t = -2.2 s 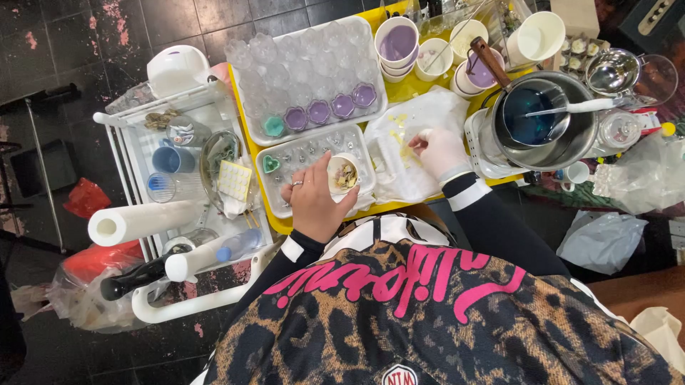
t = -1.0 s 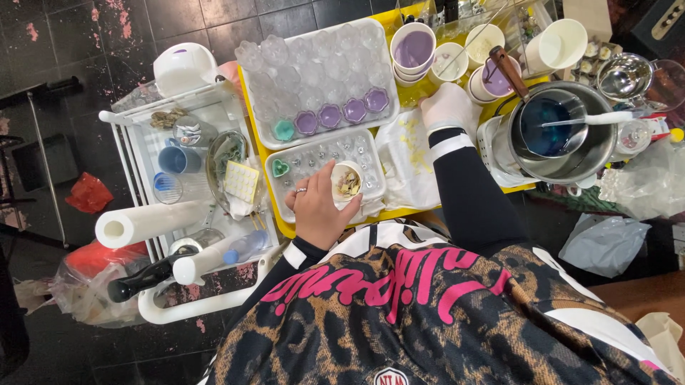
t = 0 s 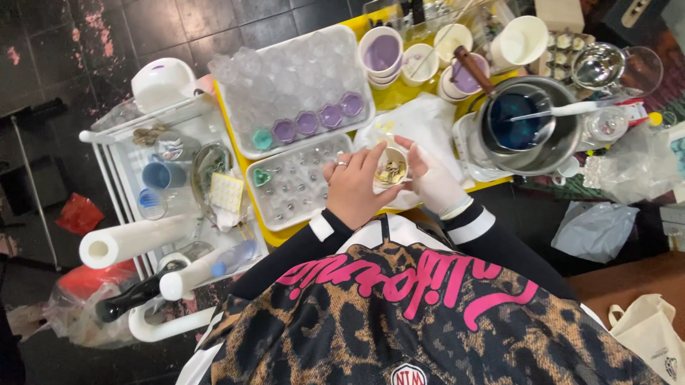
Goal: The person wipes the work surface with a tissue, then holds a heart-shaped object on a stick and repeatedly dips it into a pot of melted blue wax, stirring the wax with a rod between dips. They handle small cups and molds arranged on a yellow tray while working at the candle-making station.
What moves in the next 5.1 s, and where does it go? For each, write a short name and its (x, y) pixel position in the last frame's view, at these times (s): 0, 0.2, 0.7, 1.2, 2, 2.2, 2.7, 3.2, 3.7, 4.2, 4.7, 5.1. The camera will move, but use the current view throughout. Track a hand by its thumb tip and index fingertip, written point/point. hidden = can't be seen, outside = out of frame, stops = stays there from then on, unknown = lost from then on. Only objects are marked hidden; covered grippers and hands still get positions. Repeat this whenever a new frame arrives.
paper cup with wax scraps: (390, 168) (401, 169) (387, 191) (380, 200) (379, 199) (377, 196) (394, 189) (437, 54) outside (387, 7) (385, 1) (368, 8)
left hand: (399, 188)/(383, 143) (389, 182)/(392, 138) (361, 125)/(364, 124) (361, 124)/(360, 124) (359, 122)/(359, 122) (359, 124)/(358, 122) (362, 171)/(357, 168) (364, 163)/(359, 161) (352, 163)/(347, 163) (350, 162)/(345, 160) (353, 150)/(349, 151) (372, 112)/(381, 94)
right hand: (417, 144)/(393, 140) (417, 151)/(394, 150) (399, 177)/(384, 176) (390, 184)/(376, 184) (389, 184)/(376, 181) (384, 186)/(379, 177) (400, 177)/(386, 162) (440, 31)/(449, 24) outside outside outside (397, 36)/outside

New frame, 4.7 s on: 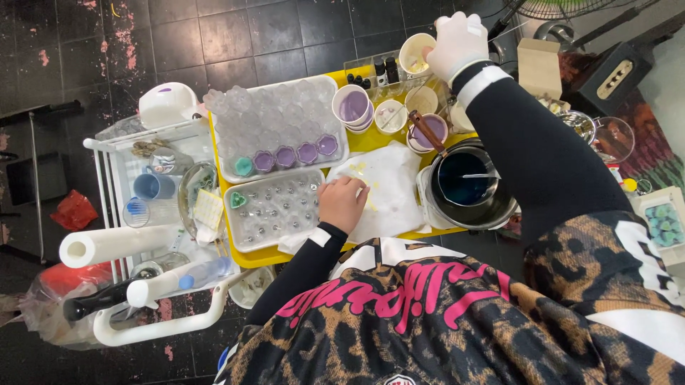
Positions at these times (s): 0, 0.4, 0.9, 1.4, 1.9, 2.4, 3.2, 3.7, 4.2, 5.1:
paper cup with wax scraps: (417, 55) (409, 85) stops
left hand: (366, 190)/(362, 191) (389, 153)/(399, 137) (379, 156)/(384, 152) (354, 168)/(364, 145) (353, 163)/(372, 148) (371, 155)/(369, 155) (368, 153)/(368, 153) (366, 155)/(367, 151) (362, 161)/(357, 156) (360, 164)/(359, 165)
right hand: (425, 48)/(441, 26) (435, 103)/(447, 66) (512, 222)/(513, 193) (482, 230)/(477, 205) (480, 235)/(477, 212) (458, 253)/(451, 233) (446, 252)/(440, 232) (441, 255)/(435, 235) (430, 260)/(422, 241) (423, 267)/(415, 249)

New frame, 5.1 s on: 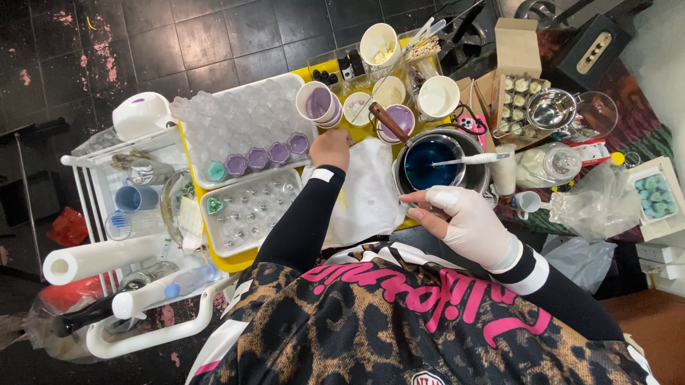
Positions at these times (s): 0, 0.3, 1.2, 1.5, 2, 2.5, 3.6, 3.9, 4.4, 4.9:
left hand: (348, 140)/(347, 141) (344, 140)/(343, 142) (343, 146)/(338, 144) (337, 141)/(337, 143) (334, 145)/(334, 144) (331, 180)/(328, 179) (321, 146)/(318, 142) (335, 150)/(328, 155) (355, 177)/(355, 180) (376, 178)/(369, 174)
right hand: (413, 215)/(405, 201) (412, 216)/(404, 202) (408, 214)/(398, 201) (408, 218)/(398, 203) (404, 218)/(395, 204) (392, 219)/(385, 205) (388, 219)/(379, 206) (391, 215)/(382, 201) (389, 207)/(385, 197) (413, 212)/(412, 206)

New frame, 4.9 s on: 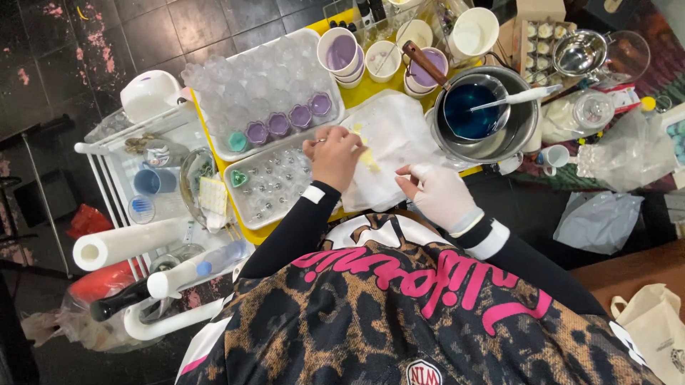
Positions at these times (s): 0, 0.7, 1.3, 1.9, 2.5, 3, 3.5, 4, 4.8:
white paper towel sheet: (387, 148) (401, 146) (395, 148) (404, 137) (403, 159) (381, 237) (326, 322) (315, 310) (301, 258)
left hand: (364, 150)/(357, 147) (350, 147)/(336, 142) (358, 150)/(353, 149) (367, 149)/(363, 147) (373, 173)/(365, 169) (376, 236)/(366, 234) (349, 313)/(342, 315) (345, 303)/(340, 302) (338, 258)/(335, 252)
right hand: (399, 181)/(400, 175) (424, 177)/(435, 166) (386, 197)/(395, 160) (395, 195)/(393, 184) (410, 195)/(413, 194) (424, 252)/(411, 249) (387, 304)/(378, 301) (372, 291)/(365, 287) (332, 254)/(323, 239)

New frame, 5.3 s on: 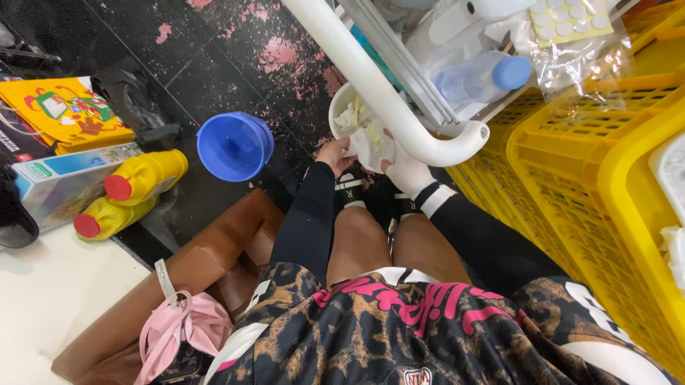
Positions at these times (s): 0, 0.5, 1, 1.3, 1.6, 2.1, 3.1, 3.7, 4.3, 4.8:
white paper towel sheet: (369, 139) (369, 154) (371, 166) (365, 159) (355, 158) (360, 156) (446, 242) (608, 245) (586, 201) (594, 195)
left hand: (349, 137)/(352, 139) (350, 157)/(358, 153) (352, 160)/(361, 151) (350, 157)/(361, 155) (348, 155)/(358, 153) (354, 148)/(360, 148) (392, 253)/(410, 232) (562, 221)/(627, 201) (558, 160)/(612, 146) (556, 162)/(591, 145)
right hand: (381, 162)/(385, 129) (393, 157)/(386, 125) (391, 156)/(395, 144) (380, 139)/(377, 134) (374, 135)/(373, 134) (371, 143)/(373, 144) (461, 268)/(471, 248) (564, 279)/(597, 261) (529, 252)/(567, 223) (558, 250)/(575, 229)

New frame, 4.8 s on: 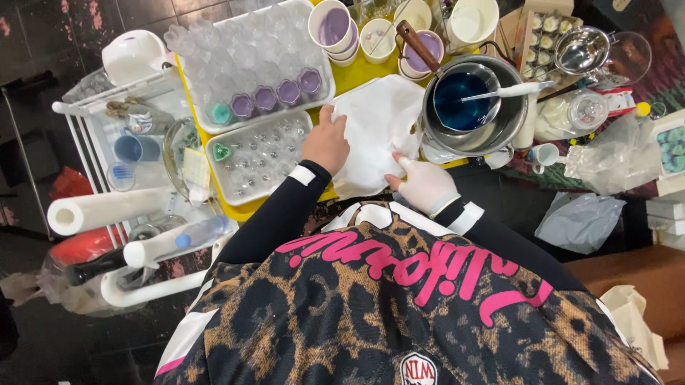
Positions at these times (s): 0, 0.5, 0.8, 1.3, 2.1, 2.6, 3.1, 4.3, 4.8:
white paper towel sheet: (372, 132) (384, 122) (380, 122) (374, 121) (367, 119) (371, 114) (373, 112) (368, 109) (368, 109)
left hand: (342, 143)/(344, 118) (341, 125)/(344, 99) (339, 126)/(344, 103) (372, 148)/(342, 114) (348, 134)/(353, 99) (373, 133)/(356, 95) (342, 128)/(345, 110) (327, 138)/(329, 125) (327, 140)/(328, 124)
right hand: (385, 177)/(395, 152) (384, 168)/(380, 150) (377, 162)/(374, 127) (372, 153)/(385, 112) (373, 159)/(377, 121) (374, 153)/(391, 114) (377, 143)/(377, 135) (358, 137)/(360, 130) (364, 134)/(365, 128)

